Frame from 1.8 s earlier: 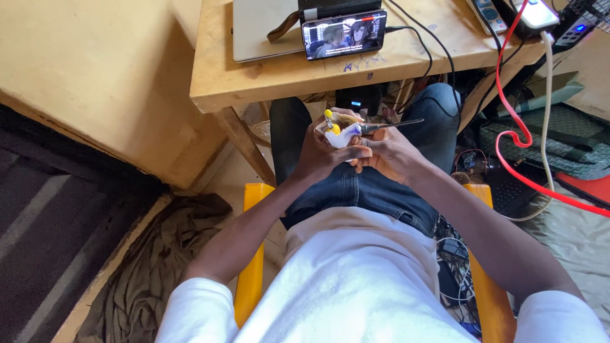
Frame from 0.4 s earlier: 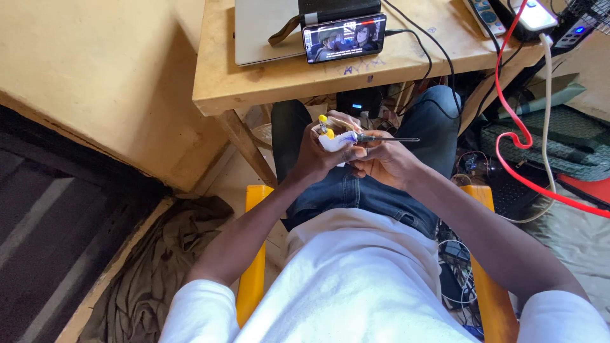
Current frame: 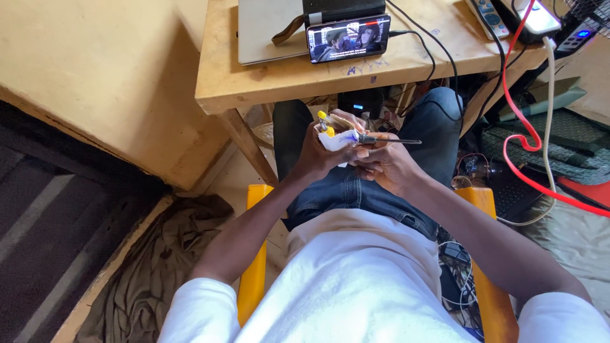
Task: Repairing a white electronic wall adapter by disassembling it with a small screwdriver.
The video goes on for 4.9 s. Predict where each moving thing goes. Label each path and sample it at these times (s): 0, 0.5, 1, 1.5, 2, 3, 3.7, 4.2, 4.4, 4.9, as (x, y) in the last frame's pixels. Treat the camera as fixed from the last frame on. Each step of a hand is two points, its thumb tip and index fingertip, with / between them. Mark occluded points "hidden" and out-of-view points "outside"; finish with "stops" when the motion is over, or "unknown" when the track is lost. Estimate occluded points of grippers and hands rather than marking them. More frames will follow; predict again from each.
white wall adapter with yellow parts: (336, 136) (333, 133) (333, 134) (336, 137) (338, 137) (343, 139) (352, 139) (348, 145) stops
small dark screwdriver: (389, 140) (384, 138) (383, 140) (386, 144) (388, 144) (392, 145) (403, 148) (398, 153) (393, 149) (393, 150)
left hand: (365, 157)/(357, 128) (361, 146)/(353, 126) (362, 150)/(353, 130) (366, 155)/(357, 130) (365, 152)/(356, 131) (366, 151)/(361, 130) (375, 151)/(373, 130) (366, 155)/(367, 134) stops
right hand: (353, 157)/(353, 149) (347, 150)/(351, 151) (346, 152)/(351, 145) (352, 157)/(351, 142) (353, 156)/(353, 142) (362, 133)/(358, 140) (374, 142)/(371, 140) (365, 138)/(362, 143) (362, 137)/(358, 143) (364, 137)/(362, 147)

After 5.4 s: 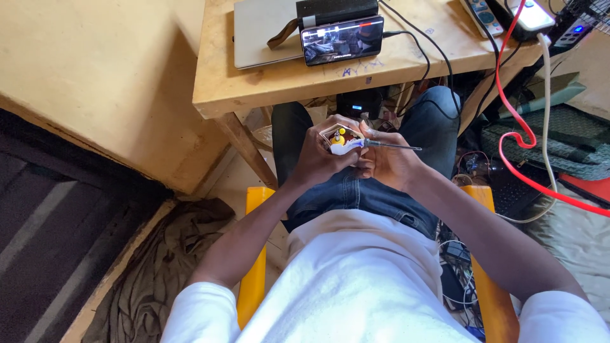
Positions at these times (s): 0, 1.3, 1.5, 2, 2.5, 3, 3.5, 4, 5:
small dark screwdriver: (392, 146) (392, 138) stops
right hand: (361, 124)/(360, 147) (359, 120)/(357, 142) (362, 122)/(358, 143) (360, 132)/(354, 146) (352, 139)/(353, 148) (352, 139)/(355, 148) (360, 125)/(352, 148) stops

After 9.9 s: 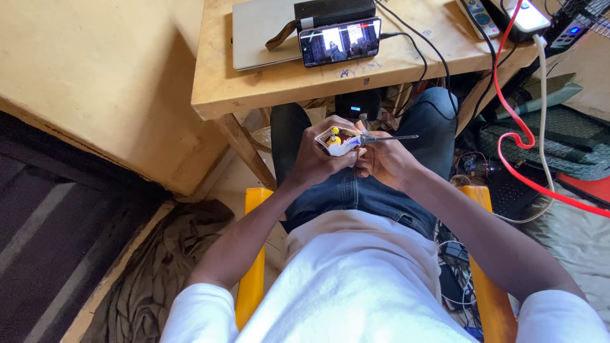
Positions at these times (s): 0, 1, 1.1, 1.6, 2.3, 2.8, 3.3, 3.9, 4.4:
small dark screwdriver: (389, 138) (386, 137) (386, 137) (386, 137) (388, 136) (388, 137) (388, 134) (384, 120) (386, 122)
left hand: (358, 153)/(360, 131) (358, 152)/(358, 131) (359, 152)/(358, 131) (358, 152)/(357, 131) (360, 153)/(358, 131) (359, 154)/(357, 132) (363, 151)/(359, 131) (362, 145)/(357, 116) (362, 145)/(357, 114)
right hand: (356, 127)/(353, 146) (354, 131)/(352, 147) (354, 132)/(352, 147) (354, 131)/(351, 147) (355, 132)/(351, 147) (362, 115)/(350, 143) (360, 134)/(354, 150) (356, 152)/(350, 144) (355, 152)/(350, 145)

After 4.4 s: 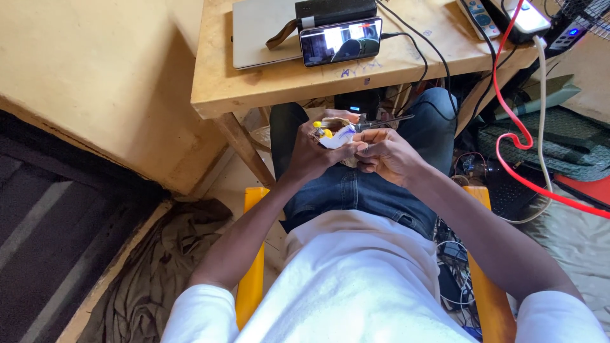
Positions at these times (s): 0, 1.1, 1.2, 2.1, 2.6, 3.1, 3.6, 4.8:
small dark screwdriver: (384, 122) (380, 122) (380, 124) (383, 122) (386, 135) (384, 136) (378, 133) (378, 131)
left hand: (361, 145)/(356, 114) (360, 141)/(352, 110) (361, 142)/(352, 111) (360, 141)/(353, 109) (364, 144)/(355, 110) (357, 142)/(349, 107) (350, 142)/(338, 110) (351, 143)/(341, 110)
right hand: (354, 152)/(349, 145) (353, 148)/(348, 147) (352, 147)/(348, 149) (355, 143)/(355, 143) (359, 137)/(355, 140) (359, 137)/(355, 127) (357, 130)/(355, 123) (357, 128)/(354, 121)

